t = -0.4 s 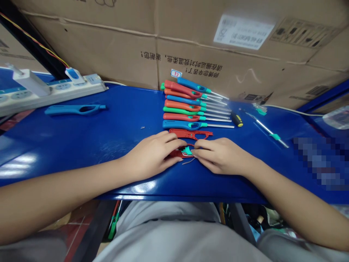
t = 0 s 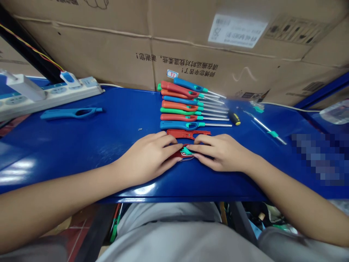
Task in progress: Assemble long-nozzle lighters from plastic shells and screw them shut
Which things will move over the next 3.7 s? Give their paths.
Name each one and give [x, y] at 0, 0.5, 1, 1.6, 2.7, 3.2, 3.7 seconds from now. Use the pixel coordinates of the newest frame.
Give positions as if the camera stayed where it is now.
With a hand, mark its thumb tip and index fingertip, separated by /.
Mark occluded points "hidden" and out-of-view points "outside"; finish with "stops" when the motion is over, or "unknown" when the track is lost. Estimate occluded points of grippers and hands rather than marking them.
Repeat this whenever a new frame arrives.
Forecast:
left hand: [181, 158]/[183, 148] [175, 162]/[176, 157] [172, 157]/[175, 150] [173, 159]/[184, 153] [173, 161]/[182, 154] [171, 161]/[182, 153] [169, 162]/[182, 153]
right hand: [197, 156]/[188, 149] [193, 167]/[186, 153] [191, 161]/[184, 147] [195, 158]/[198, 157] [199, 156]/[196, 153] [198, 156]/[187, 147] [196, 156]/[183, 148]

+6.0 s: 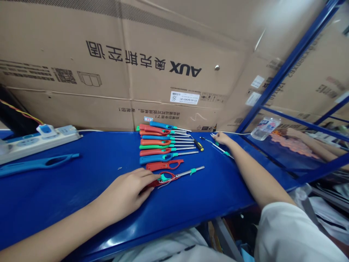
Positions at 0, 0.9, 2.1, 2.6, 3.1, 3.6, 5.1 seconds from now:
small clear gas tank with white valve: [213, 135] [186, 138] [160, 173] [163, 179] [160, 180] stops
left hand: [151, 185]/[162, 180] [153, 182]/[165, 170] [161, 181]/[164, 176] [162, 185]/[170, 182] [162, 185]/[165, 180] [162, 185]/[164, 180] [162, 188]/[166, 182]
right hand: [210, 136]/[212, 135] [181, 135]/[185, 140] [168, 176]/[166, 171] [169, 182]/[164, 180] [167, 186]/[167, 177] [169, 184]/[166, 179] [167, 189]/[168, 180]

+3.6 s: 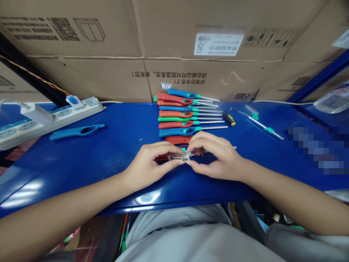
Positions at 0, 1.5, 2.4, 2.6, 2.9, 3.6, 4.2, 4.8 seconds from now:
right hand: [190, 161]/[188, 156] [189, 166]/[189, 157] [184, 163]/[188, 161] [183, 164]/[188, 161] [185, 166]/[189, 161] [186, 165]/[188, 162] [186, 160]/[188, 163] [185, 157]/[189, 163]

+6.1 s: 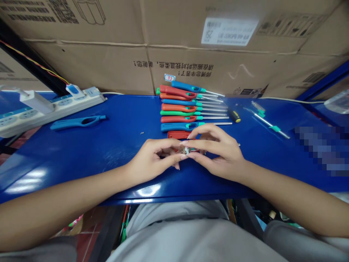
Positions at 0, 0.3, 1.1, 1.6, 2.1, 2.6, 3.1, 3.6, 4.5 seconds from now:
small clear gas tank with white valve: [184, 150] [186, 150] [173, 139] [173, 140] [173, 143] stops
left hand: [187, 157]/[189, 152] [186, 156]/[192, 152] [183, 140]/[179, 144] [184, 142]/[180, 144] [183, 145]/[183, 143] [183, 147]/[184, 144] stops
right hand: [191, 154]/[182, 147] [191, 156]/[184, 146] [189, 157]/[186, 154] [186, 148]/[190, 147] [190, 142]/[190, 142] [190, 141]/[190, 142] [188, 143]/[190, 143] [188, 142]/[190, 142] [187, 145]/[190, 143]

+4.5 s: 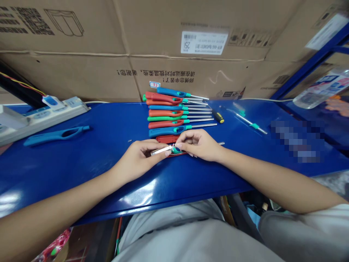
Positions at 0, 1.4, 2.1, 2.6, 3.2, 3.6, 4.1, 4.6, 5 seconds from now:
left hand: [172, 153]/[173, 150] [171, 152]/[172, 148] [165, 156]/[166, 152] [164, 154]/[167, 153] [163, 155]/[166, 154] [163, 154]/[166, 154] [164, 155]/[165, 156] [164, 155]/[167, 155] [164, 158]/[168, 153]
right hand: [173, 150]/[177, 147] [173, 145]/[178, 146] [178, 138]/[181, 141] [177, 139]/[179, 142] [179, 159]/[168, 154] [177, 168]/[166, 154] [177, 171]/[168, 154] [185, 148]/[180, 146] [185, 151]/[182, 151]

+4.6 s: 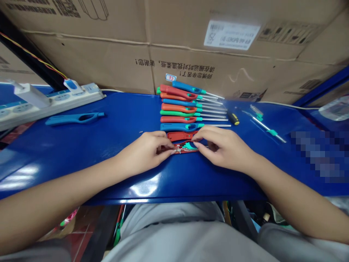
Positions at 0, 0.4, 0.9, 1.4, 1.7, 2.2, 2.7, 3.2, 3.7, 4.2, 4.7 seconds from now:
left hand: [175, 151]/[177, 150] [175, 153]/[178, 149] [177, 157]/[190, 152] [176, 156]/[187, 153] stops
right hand: [197, 145]/[192, 143] [197, 149]/[193, 149] [196, 149]/[193, 151] [198, 156]/[193, 155] [197, 156]/[192, 154] [196, 155]/[193, 155] [195, 155]/[192, 157] [195, 157]/[192, 158] [194, 158]/[191, 159] [195, 159]/[191, 159] [196, 156]/[193, 158]

